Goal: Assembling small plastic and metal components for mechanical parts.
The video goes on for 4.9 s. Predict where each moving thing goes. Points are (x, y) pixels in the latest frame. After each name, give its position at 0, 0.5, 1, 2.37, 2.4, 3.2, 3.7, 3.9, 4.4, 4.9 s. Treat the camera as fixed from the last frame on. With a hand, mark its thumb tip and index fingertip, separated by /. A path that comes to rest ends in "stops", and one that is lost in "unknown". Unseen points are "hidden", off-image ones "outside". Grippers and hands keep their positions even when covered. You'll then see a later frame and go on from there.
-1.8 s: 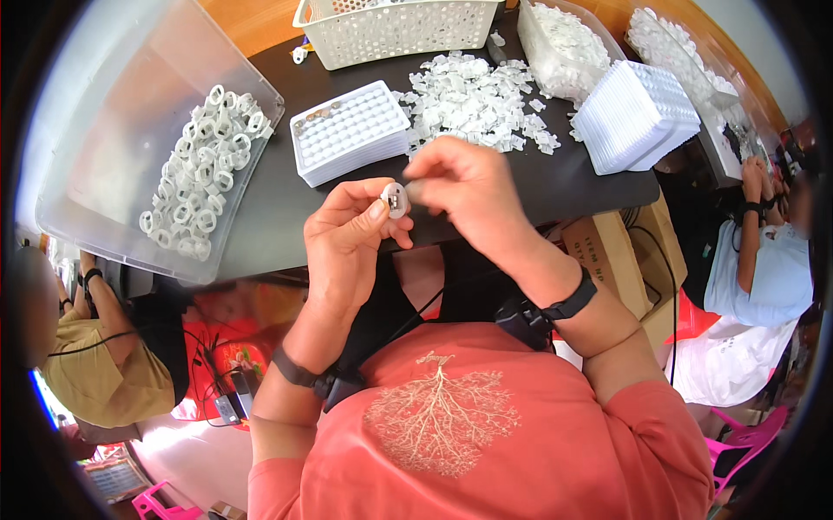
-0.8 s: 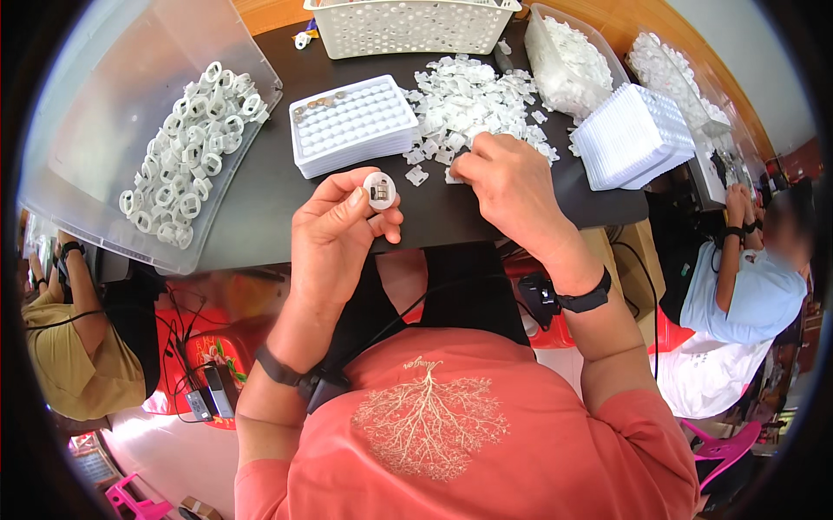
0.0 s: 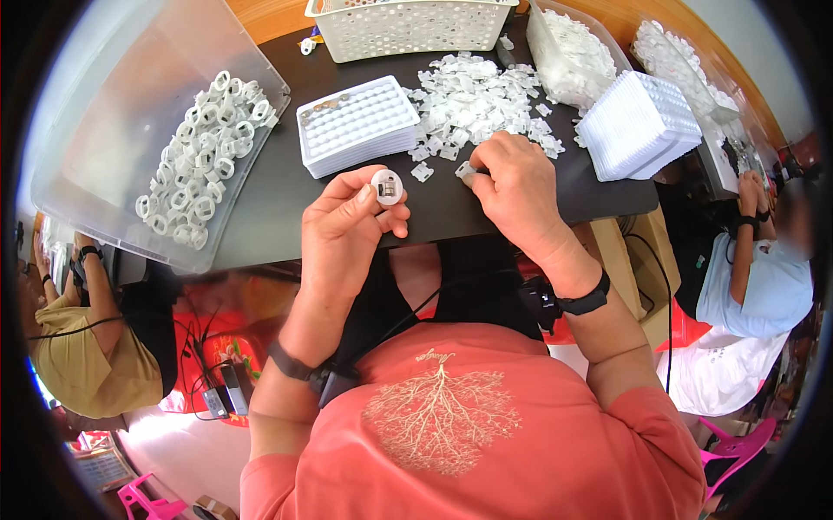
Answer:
round white plastic housing: (387, 187) (388, 187) (388, 187) (385, 192) (385, 192) (388, 197) (378, 186) (389, 94) hidden hidden
small translucent plastic cover: (465, 170) (393, 180) (393, 183) (386, 192) (386, 192) (391, 196) (378, 186) hidden hidden hidden
round white plastic housing: hidden hidden hidden hidden hidden hidden hidden hidden (259, 114) (272, 127)
left hand: (366, 184)/(383, 172) (368, 183)/(388, 170) (366, 182)/(391, 171) (366, 181)/(389, 171) (366, 181)/(389, 171) (365, 194)/(387, 178) (352, 183)/(376, 165) (363, 178)/(383, 155) (261, 166)/(265, 155) (263, 156)/(268, 146)
right hand: (477, 174)/(481, 170) (405, 177)/(419, 175) (401, 179)/(415, 177) (406, 178)/(382, 177) (407, 177)/(383, 177) (388, 188)/(393, 179) (382, 188)/(375, 181) (382, 93)/(385, 85) (273, 100)/(273, 98) (281, 105)/(277, 101)

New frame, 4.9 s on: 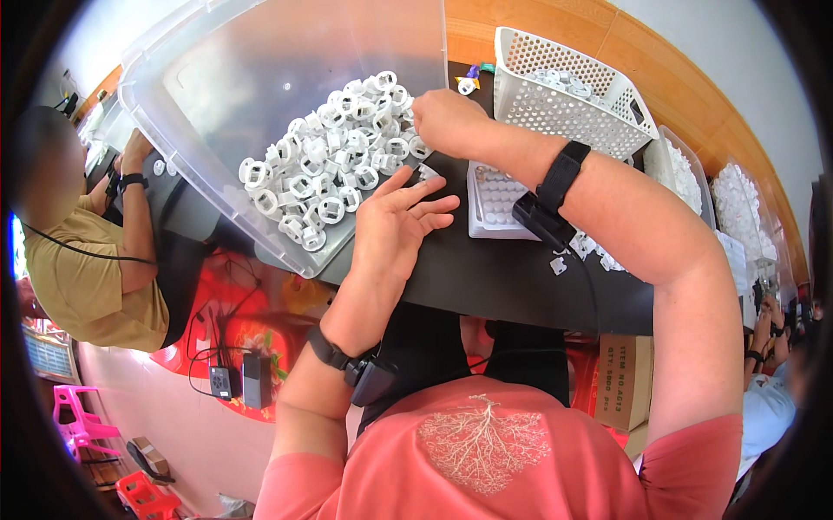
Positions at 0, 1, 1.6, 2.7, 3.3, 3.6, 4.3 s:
round white plastic housing: hidden (434, 169) (536, 261) (524, 268) (529, 265) (528, 264) (525, 259)
silver button cell battery: hidden hidden hidden (527, 174) (516, 169) (512, 168) (553, 248)
left hand: (418, 188)/(406, 171) (402, 166)/(416, 162) (510, 257)/(524, 248) (508, 261)/(519, 256) (514, 259)/(527, 254) stops
right hand: (430, 136)/(426, 129) (451, 176)/(444, 166) (555, 279)/(566, 274) (544, 184)/(545, 184) (521, 164)/(515, 162) (517, 167)/(511, 164) (557, 253)/(570, 248)

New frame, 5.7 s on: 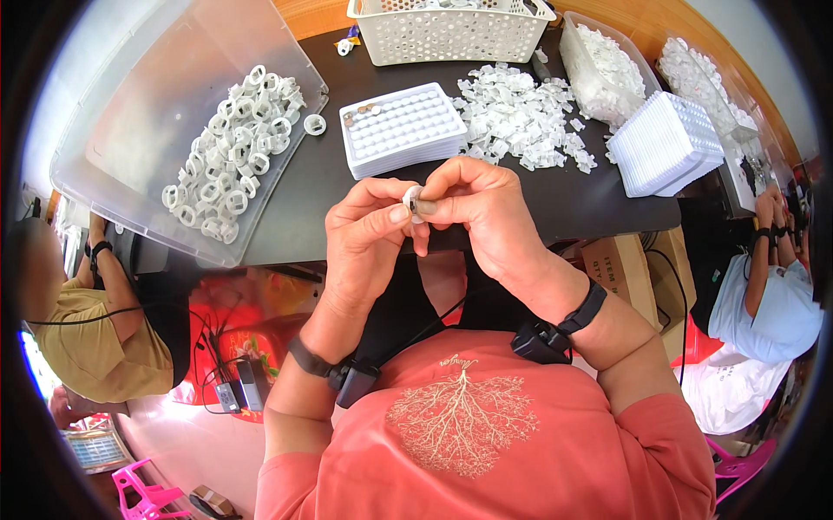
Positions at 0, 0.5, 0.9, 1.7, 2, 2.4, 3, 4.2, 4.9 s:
round white plastic housing: (415, 204) (411, 200) (401, 195) (401, 195) (401, 196) (409, 199) (418, 202) (419, 206) (405, 187)
silver button cell battery: (415, 205) (411, 201) (401, 196) (405, 197) (405, 199) (416, 202) (424, 195) (424, 210) (397, 233)
left hand: (401, 207)/(410, 192) (396, 197)/(409, 187) (385, 191)/(403, 184) (381, 192)/(401, 182) (384, 196)/(401, 183) (391, 199)/(406, 186) (401, 201)/(413, 187) (405, 206)/(413, 191) (383, 187)/(391, 172)
right hand: (423, 204)/(430, 202) (418, 198)/(425, 193) (411, 194)/(417, 193) (414, 203)/(413, 200) (418, 203)/(417, 197) (427, 202)/(430, 200) (436, 195)/(439, 189) (436, 211)/(439, 201) (432, 235)/(441, 231)

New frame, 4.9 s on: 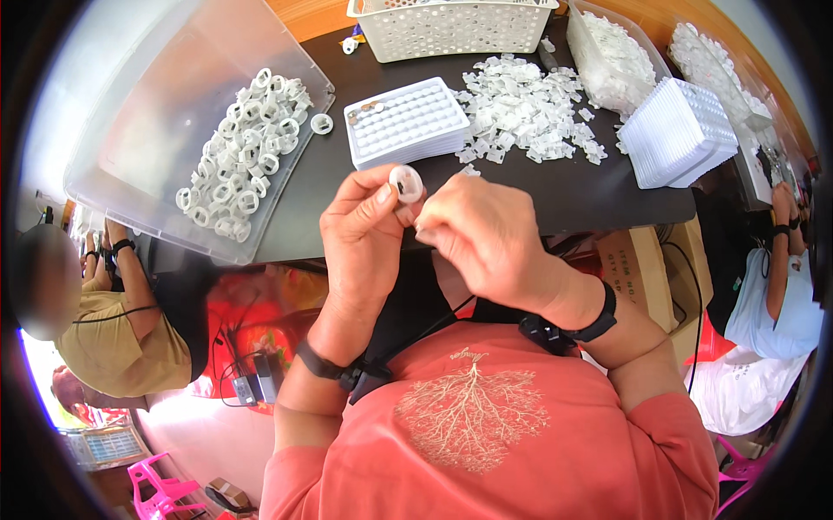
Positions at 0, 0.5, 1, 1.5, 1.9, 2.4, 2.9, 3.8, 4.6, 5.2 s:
round white plastic housing: (406, 183) (392, 145) (381, 150) (404, 187) (406, 191) (410, 193) (410, 194) (420, 194) (413, 190) (408, 184)
silver button cell battery: (398, 229) (378, 247) (378, 252) (408, 190) (408, 193) (411, 196) (410, 197) hidden hidden hidden
silver button cell battery: (380, 107) (380, 107) (380, 107) (380, 107) (380, 107) (380, 107) (380, 107) (380, 107) (395, 141) (409, 171)
left hand: (384, 184)/(392, 169) (365, 151)/(380, 132) (357, 156)/(378, 141) (381, 189)/(401, 174) (382, 189)/(405, 177) (387, 189)/(410, 177) (389, 190)/(414, 179) (400, 190)/(422, 179) (388, 187)/(416, 172) (386, 183)/(413, 170)
right hand: (431, 230)/(438, 227) (388, 254)/(389, 244) (391, 255)/(388, 245) (421, 193)/(415, 185) (425, 193)/(421, 189) (428, 191)/(429, 190) (425, 189)/(427, 193) (392, 103)/(395, 103) (388, 99)/(387, 100) (422, 167)/(428, 161)

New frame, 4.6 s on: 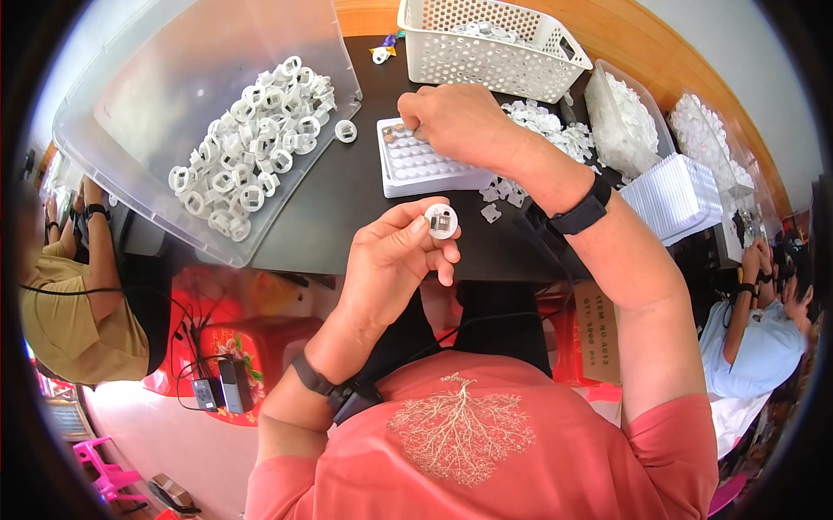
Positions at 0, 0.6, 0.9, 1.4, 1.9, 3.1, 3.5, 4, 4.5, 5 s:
round white plastic housing: (441, 221) (437, 215) (436, 215) (439, 216) (441, 217) (474, 233) (500, 245) (464, 217) (452, 221) (452, 218)
silver button cell battery: (433, 168) (445, 203) (446, 208) (447, 220) (444, 220) (480, 236) hidden hidden hidden hidden
small translucent plastic cover: hidden hidden hidden hidden hidden hidden hidden (490, 212) (504, 222) (499, 236)
left hand: (421, 215)/(444, 202) (418, 210)/(441, 201) (422, 210)/(440, 202) (424, 209)/(441, 204) (429, 209)/(442, 205) (463, 224)/(473, 220) (489, 228)/(501, 225) (453, 210)/(463, 204) (440, 212)/(450, 206) (442, 216)/(449, 202)
right hand: (422, 122)/(419, 122) (458, 201)/(463, 196) (454, 212)/(458, 205) (453, 227)/(460, 215) (458, 218)/(460, 222) (488, 231)/(490, 227) (500, 245)/(506, 240) (515, 224)/(514, 220) (521, 225)/(517, 222) (521, 230)/(511, 230)

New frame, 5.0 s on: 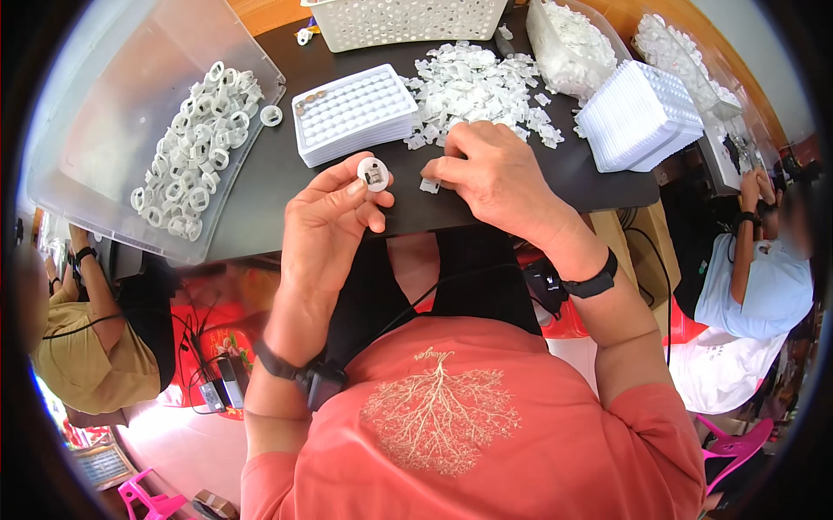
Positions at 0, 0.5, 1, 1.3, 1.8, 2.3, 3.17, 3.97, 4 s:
round white plastic housing: (372, 174) (370, 177) (376, 181) (375, 184) (372, 186) (374, 190) (366, 117) hidden hidden
small translucent plastic cover: (429, 185) (439, 184) (434, 195) (381, 184) (375, 183) (375, 188) hidden hidden hidden
left hand: (356, 175)/(370, 160) (353, 179)/(370, 164) (354, 182)/(375, 163) (356, 184)/(377, 165) (354, 185)/(376, 167) (358, 186)/(376, 169) (347, 179)/(367, 156) (260, 169)/(263, 148) (260, 170)/(263, 148)
right hand: (455, 174)/(442, 175) (462, 222)/(461, 183) (445, 199)/(458, 191) (389, 177)/(398, 177) (381, 180)/(381, 185) (377, 179)/(382, 183) (372, 105)/(362, 95) (280, 106)/(275, 108) (279, 104)/(274, 105)

